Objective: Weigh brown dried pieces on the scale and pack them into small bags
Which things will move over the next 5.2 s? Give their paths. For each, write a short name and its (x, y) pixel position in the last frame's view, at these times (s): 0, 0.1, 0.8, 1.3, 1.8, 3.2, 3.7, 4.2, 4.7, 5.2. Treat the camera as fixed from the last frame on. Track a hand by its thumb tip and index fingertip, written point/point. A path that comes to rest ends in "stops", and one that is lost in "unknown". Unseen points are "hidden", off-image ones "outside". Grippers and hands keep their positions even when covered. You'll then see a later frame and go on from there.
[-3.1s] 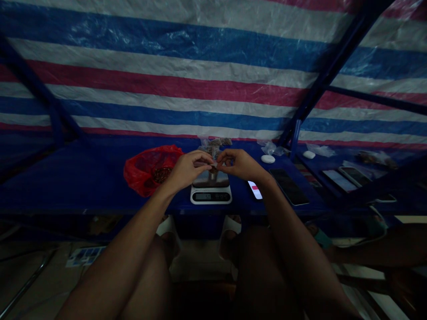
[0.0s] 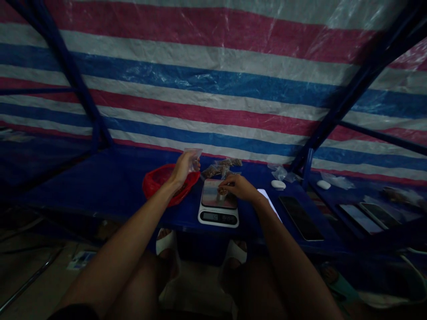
small clear measuring cup: (222, 194) (222, 194) (221, 194) (221, 194) (222, 191) (224, 184) stops
small clear plastic bag: (193, 161) (192, 165) (194, 176) (204, 188) (210, 190) (211, 182) (209, 185) (210, 187) stops
left hand: (195, 152)/(199, 156) (191, 152)/(198, 160) (190, 164)/(203, 171) (211, 204)/(212, 179) (218, 204)/(218, 183) (221, 186)/(220, 183) (222, 190)/(220, 181) (222, 199)/(221, 181) (220, 194)/(220, 180) (219, 194)/(219, 181)
right hand: (222, 188)/(218, 190) (222, 188)/(218, 190) (225, 186)/(224, 189) (232, 191)/(224, 185) (223, 197)/(220, 190) (220, 188)/(215, 181) (219, 188)/(213, 185) (220, 190)/(214, 182) (220, 190)/(216, 188) (219, 190)/(216, 188)

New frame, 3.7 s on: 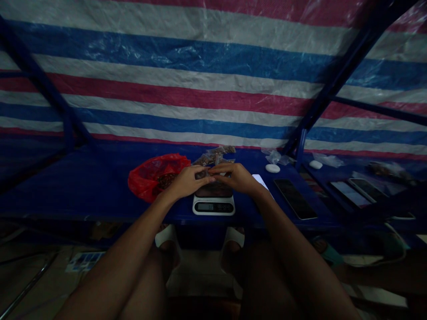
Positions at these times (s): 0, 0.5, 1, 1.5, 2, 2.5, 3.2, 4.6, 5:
small clear measuring cup: (213, 173) (215, 174) (214, 174) (214, 175) (214, 177) (213, 175) (207, 169) (217, 183) (213, 180)
small clear plastic bag: (202, 174) (202, 177) (202, 176) (201, 178) (201, 178) (201, 177) (196, 173) (188, 170) (190, 173)
left hand: (215, 178)/(213, 170) (215, 188)/(214, 169) (213, 183)/(213, 169) (212, 183)/(212, 170) (210, 183)/(211, 170) (211, 184)/(212, 170) (206, 182)/(204, 161) (198, 176)/(194, 159) (198, 181)/(195, 161)
right hand: (212, 177)/(205, 174) (214, 178)/(206, 171) (213, 179)/(209, 177) (212, 178)/(208, 177) (212, 178)/(207, 177) (212, 179)/(209, 177) (204, 173)/(202, 163) (223, 187)/(220, 188) (217, 178)/(215, 179)

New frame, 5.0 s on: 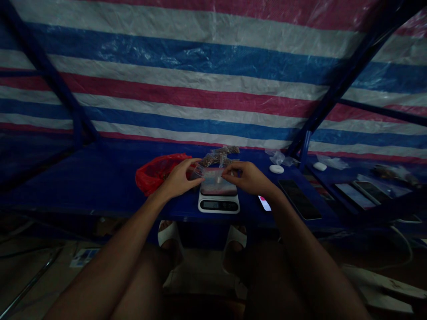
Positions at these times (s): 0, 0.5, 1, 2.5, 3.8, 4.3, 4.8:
small clear plastic bag: (195, 171) (198, 166) (209, 155) (210, 158) stops
red plastic bag of dried pieces: (159, 174) (159, 174) (159, 174) (169, 176) (157, 180) (164, 180) (164, 180)
left hand: (204, 179)/(201, 159) (201, 174)/(198, 157) (203, 155)/(209, 146) (161, 179)/(161, 169) (167, 183)/(172, 184) (176, 179)/(181, 181) (213, 169)/(218, 170)
right hand: (223, 176)/(221, 177) (210, 155)/(204, 155) (224, 153)/(220, 153) (173, 187)/(171, 182) (183, 180)/(176, 182) (221, 168)/(214, 168) (225, 164)/(218, 159)

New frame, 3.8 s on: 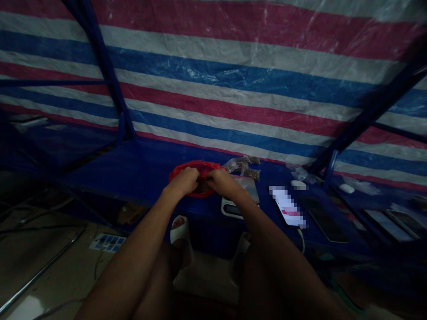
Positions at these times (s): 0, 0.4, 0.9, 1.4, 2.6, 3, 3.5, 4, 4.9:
red plastic bag of dried pieces: (197, 179) (208, 179) stops
left hand: (194, 183)/(198, 184) (203, 180)/(206, 183) (240, 175)/(244, 177) (246, 179)/(251, 178) unknown
right hand: (210, 182)/(202, 182) (247, 176)/(240, 175) (251, 173)/(245, 167) (265, 170)/(260, 164) (209, 184)/(206, 186) (214, 184)/(210, 187) (217, 181)/(211, 183) (249, 178)/(244, 179) (245, 177)/(242, 181)

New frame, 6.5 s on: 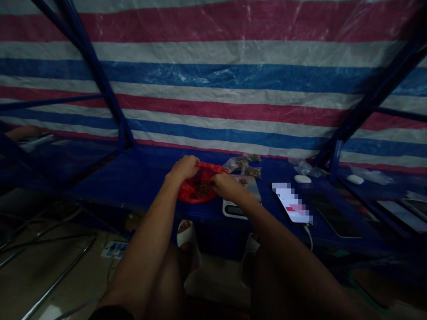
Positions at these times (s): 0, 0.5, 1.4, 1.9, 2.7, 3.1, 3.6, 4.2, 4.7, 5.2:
left hand: (198, 170)/(201, 170) (200, 166)/(202, 164) (203, 193)/(203, 192) (201, 194)/(201, 195) (199, 193)/(202, 193) (206, 187)/(209, 187) (227, 187)/(230, 187) (238, 182)/(240, 181) (246, 181)/(249, 181) (246, 182)/(252, 178)
right hand: (214, 187)/(210, 189) (209, 186)/(204, 185) (209, 192)/(204, 193) (207, 193)/(205, 193) (212, 188)/(205, 191) (231, 177)/(224, 176) (249, 179)/(241, 180) (244, 178)/(239, 174) (250, 171)/(244, 172) (251, 172)/(246, 174)

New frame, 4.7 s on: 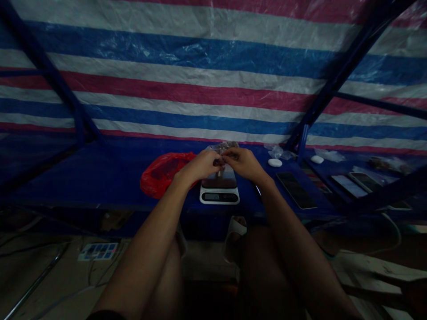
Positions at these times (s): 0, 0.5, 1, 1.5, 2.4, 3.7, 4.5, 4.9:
left hand: (221, 167)/(225, 167) (221, 168)/(227, 164) (222, 169)/(228, 166) (208, 160)/(215, 159) (181, 176)/(184, 178) (181, 183)/(187, 184) (189, 172)/(192, 174) (190, 174)/(195, 174)
right hand: (224, 157)/(219, 159) (226, 158)/(221, 161) (225, 158)/(220, 161) (226, 156)/(221, 155) (188, 172)/(187, 173) (192, 167)/(188, 168) (219, 166)/(216, 168) (223, 167)/(216, 165)

